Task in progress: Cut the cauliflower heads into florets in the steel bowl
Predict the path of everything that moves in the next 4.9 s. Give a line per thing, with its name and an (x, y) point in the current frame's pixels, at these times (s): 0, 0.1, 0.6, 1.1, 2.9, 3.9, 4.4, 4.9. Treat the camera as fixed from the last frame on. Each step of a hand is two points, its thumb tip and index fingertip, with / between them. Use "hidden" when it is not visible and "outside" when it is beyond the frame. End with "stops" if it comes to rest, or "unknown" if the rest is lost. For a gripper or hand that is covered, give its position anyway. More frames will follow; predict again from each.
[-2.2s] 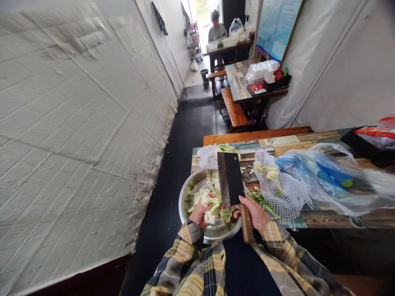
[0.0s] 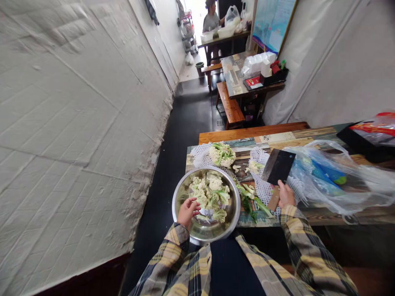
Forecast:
cleaver with wooden handle: (277, 172) (278, 172) (226, 190) (227, 194) (275, 202) (264, 192) (270, 190) (283, 168)
steel bowl: (206, 204) (206, 204) (206, 204) (206, 204) (206, 204) (206, 203) (204, 200) (217, 200)
left hand: (199, 201)/(197, 199) (203, 200)/(200, 198) (224, 213)/(222, 194) (220, 209)/(217, 200) (206, 198)/(202, 188) (242, 223)/(245, 214) (236, 223)/(244, 210) (256, 200)/(254, 193)
right hand: (278, 180)/(278, 184) (279, 183)/(278, 186) (234, 201)/(239, 208) (240, 202)/(245, 208) (275, 212)/(274, 219) (271, 206)/(270, 213) (269, 197)/(270, 206) (286, 176)/(285, 184)

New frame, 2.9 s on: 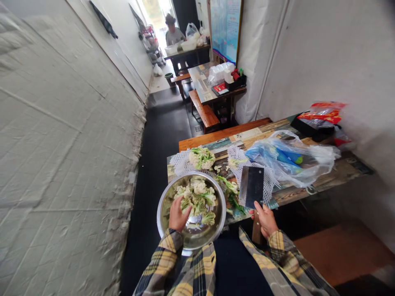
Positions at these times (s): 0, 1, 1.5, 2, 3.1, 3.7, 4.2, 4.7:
cleaver with wooden handle: (252, 192) (243, 186) (246, 183) (253, 161) (267, 146) (222, 185) (208, 209) (210, 202)
steel bowl: (191, 212) (191, 211) (189, 210) (203, 206) (207, 209) stops
cauliflower piece with long stalk: (234, 164) (234, 164) (234, 164) (234, 164) (234, 154) (202, 201) (201, 208) (200, 214)
left hand: (190, 206)/(186, 197) (228, 221)/(230, 212) (221, 222)/(228, 208) (237, 196)/(235, 189) (239, 150)/(236, 151) (209, 196)/(207, 194) unknown
right hand: (254, 202)/(255, 208) (250, 197)/(251, 205) (246, 190)/(249, 198) (256, 168)/(258, 175) (275, 152)/(275, 161) (245, 182)/(232, 179) (233, 204)/(219, 203) (227, 207)/(221, 205)

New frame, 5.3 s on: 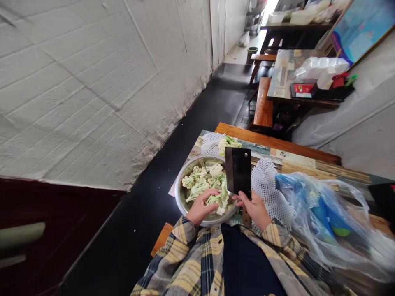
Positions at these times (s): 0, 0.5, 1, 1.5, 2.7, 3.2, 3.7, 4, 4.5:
cleaver with wooden handle: (239, 177) (234, 175) (240, 171) (240, 171) (264, 172) (258, 168) (270, 171) (282, 173) (307, 182)
large cauliflower head: (229, 144) (229, 144) (229, 144) (229, 144) (229, 144) (230, 148) (235, 148) (250, 154) (271, 193)
cauliflower piece with long stalk: (222, 199) (225, 209) (227, 190) (227, 190) hidden hidden hidden hidden hidden
left hand: (218, 205)/(219, 197) (235, 216)/(236, 208) (213, 201)/(210, 186) (211, 201)/(204, 182) (216, 165)/(215, 161) (226, 142)/(223, 140) (231, 146)/(229, 141) (247, 149)/(246, 144) (264, 189)/(261, 183)
right hand: (238, 193)/(236, 192) (230, 190)/(230, 185) (236, 189)/(237, 184) (235, 190)/(236, 184) (263, 181)/(260, 183) (262, 177)/(258, 181) (272, 178)/(268, 181) (282, 182)/(278, 184) (303, 192)/(297, 192)

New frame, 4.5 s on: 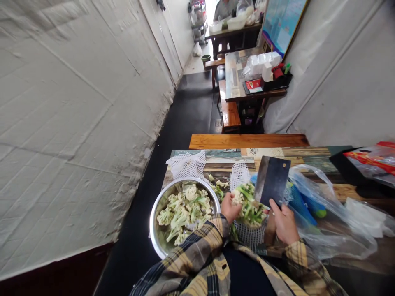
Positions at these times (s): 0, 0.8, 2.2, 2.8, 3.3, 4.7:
cleaver with wooden handle: (272, 187) (245, 184) (247, 183) (270, 197) (271, 225) (282, 214)
large cauliflower head: (248, 206) (239, 203) (239, 203) (239, 203) (247, 202) (249, 205)
small cauliflower floret: hidden hidden hidden hidden (236, 200) (207, 198)
left hand: (239, 204)/(235, 198) (217, 180)/(219, 181) (192, 183)/(192, 180) (227, 208)/(225, 197) (240, 207)/(234, 199) (211, 203)/(209, 196)
right hand: (270, 200)/(268, 199) (247, 191)/(245, 197) (248, 191)/(248, 195) (278, 217)/(278, 228) (287, 252)/(278, 242) (295, 239)/(290, 240)

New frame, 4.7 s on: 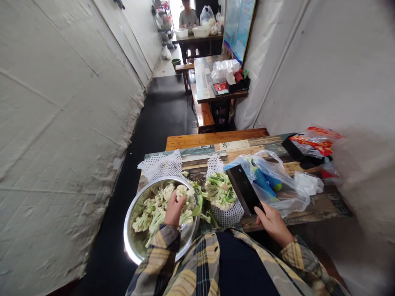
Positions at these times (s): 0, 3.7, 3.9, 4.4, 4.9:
cleaver with wooden handle: (246, 192) (236, 211) (238, 210) (244, 205) (243, 203)
large cauliflower head: (220, 191) hidden (220, 199) stops
right hand: (255, 209)/(253, 212) (246, 225)/(243, 228) (245, 223)/(243, 224) (252, 218)/(249, 221) (250, 218)/(248, 222)

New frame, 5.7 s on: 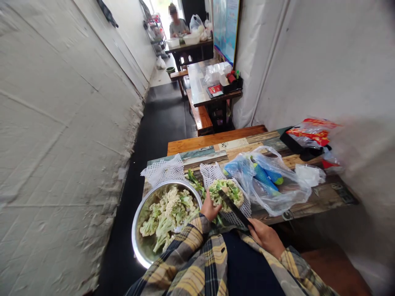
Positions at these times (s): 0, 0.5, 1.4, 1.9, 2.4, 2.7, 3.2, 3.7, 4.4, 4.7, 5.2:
cleaver with wooden handle: (236, 210) (238, 205) (246, 196) (248, 198) (252, 199) (243, 200) (238, 203) (234, 206) (252, 190) (251, 193) (245, 191)
large cauliflower head: (225, 195) (225, 193) (223, 193) (226, 195) (226, 191) (222, 191) (221, 190) (221, 190) (224, 188) (227, 187) (221, 191)
white foam net sleeve: (225, 201) (225, 201) (225, 201) (225, 201) (217, 183) (207, 178) stops
left hand: (219, 204)/(212, 189) (218, 199)/(211, 190) (176, 209)/(173, 201) (217, 197)/(219, 185) (219, 192)/(221, 185) (218, 191)/(217, 184) (219, 195)/(216, 190) (219, 195)/(216, 189) (222, 186)/(219, 180) (226, 183)/(227, 178) (214, 176)/(213, 177)
right hand: (251, 227)/(243, 221) (252, 224)/(244, 216) (257, 212)/(255, 215) (256, 213)/(256, 218) (258, 221)/(256, 214) (252, 224)/(248, 222) (250, 221)/(245, 213) (244, 221)/(241, 217) (256, 208)/(257, 215) (255, 210)/(255, 217) (251, 210)/(251, 217)

